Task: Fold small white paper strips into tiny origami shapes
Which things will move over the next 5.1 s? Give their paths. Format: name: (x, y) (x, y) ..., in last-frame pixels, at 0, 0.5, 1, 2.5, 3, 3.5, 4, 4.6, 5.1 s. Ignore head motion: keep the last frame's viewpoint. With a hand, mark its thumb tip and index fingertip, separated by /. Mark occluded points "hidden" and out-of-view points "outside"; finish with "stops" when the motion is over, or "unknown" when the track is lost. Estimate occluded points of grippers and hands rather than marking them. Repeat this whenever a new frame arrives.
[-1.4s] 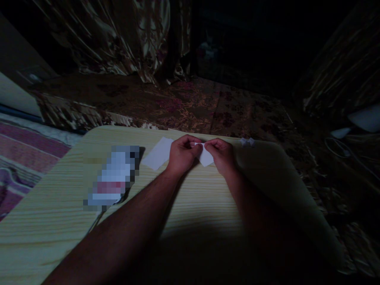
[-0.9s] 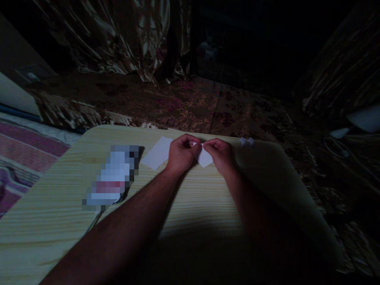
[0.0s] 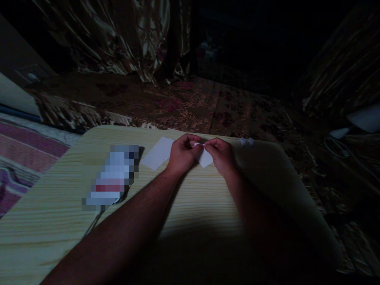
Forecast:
white folded paper piece: (204, 156) (204, 155) (204, 157) (207, 156) (210, 153) (207, 151) (199, 148) (198, 149) (199, 152)
right hand: (205, 145)/(205, 145) (206, 144)/(206, 146) (205, 144)/(205, 146) (209, 144)/(210, 145) (214, 141)/(215, 142) (210, 142)/(211, 144) (207, 146)/(207, 146) stops

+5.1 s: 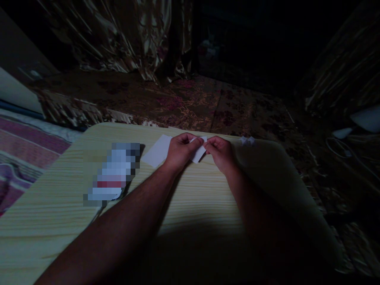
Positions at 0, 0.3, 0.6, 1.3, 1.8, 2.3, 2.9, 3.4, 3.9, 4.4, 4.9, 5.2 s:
white folded paper piece: (199, 150) (199, 150) (199, 150) (199, 150) (201, 153) (201, 151) (201, 156) (201, 161) (203, 157) (204, 157) (202, 154) (198, 150)
left hand: (203, 140)/(199, 142) (202, 141)/(197, 142) (201, 142)/(197, 142) (200, 140)/(199, 143) (202, 146)/(201, 148) (199, 144)/(199, 145) (202, 145)/(201, 146) (201, 148)/(200, 149) (201, 146)/(199, 149) (203, 144)/(202, 146) (199, 142)/(198, 145) (195, 139)/(194, 142)

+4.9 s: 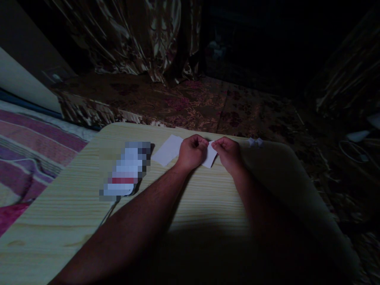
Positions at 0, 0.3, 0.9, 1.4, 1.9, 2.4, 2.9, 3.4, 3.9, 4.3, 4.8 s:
left hand: (208, 142)/(207, 145) (204, 139)/(202, 142) (203, 138)/(202, 139) (207, 142)/(207, 145) (208, 141)/(208, 144) (211, 142)/(208, 143) (208, 145)/(210, 138) (209, 142)/(208, 138) (211, 145)/(211, 136) (209, 142)/(208, 139) (210, 144)/(209, 142)
right hand: (213, 143)/(214, 146) (212, 141)/(214, 148) (214, 144)/(214, 146) (212, 148)/(212, 150) (213, 149)/(213, 150) (212, 147)/(213, 148) (216, 143)/(216, 144) (213, 142)/(219, 139) (217, 138)/(218, 140) (207, 148)/(211, 141) (216, 139)/(217, 140)

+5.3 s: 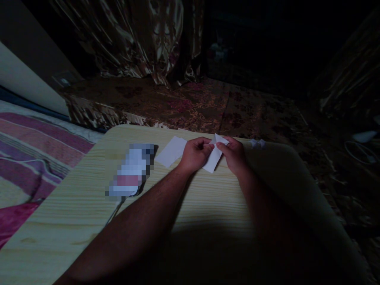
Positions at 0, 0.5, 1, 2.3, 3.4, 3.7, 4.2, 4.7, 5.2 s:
right hand: (218, 143)/(218, 141) (221, 144)/(219, 141) (222, 144)/(221, 146) (216, 146)/(217, 146) (224, 139)/(225, 141) (222, 141)/(224, 143) stops

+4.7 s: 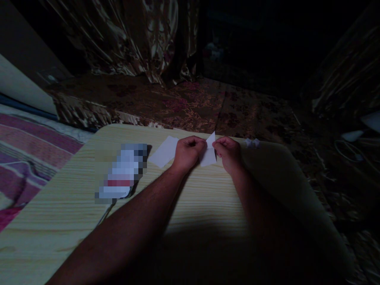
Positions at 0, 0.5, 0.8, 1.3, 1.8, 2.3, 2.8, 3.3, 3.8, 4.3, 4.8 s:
right hand: (214, 143)/(216, 145) (214, 142)/(216, 144) (214, 143)/(215, 145) (211, 144)/(212, 146) (210, 145)/(211, 147) (209, 145)/(210, 148) (208, 147)/(206, 147) (210, 145)/(215, 139) (210, 146)/(209, 142) (212, 145)/(210, 144) (213, 146)/(211, 146)

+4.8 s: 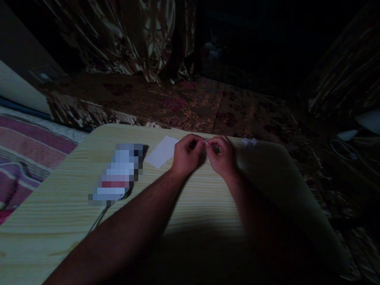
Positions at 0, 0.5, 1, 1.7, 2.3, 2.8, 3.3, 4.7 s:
white folded paper piece: (207, 146) (206, 152) (206, 153) stops

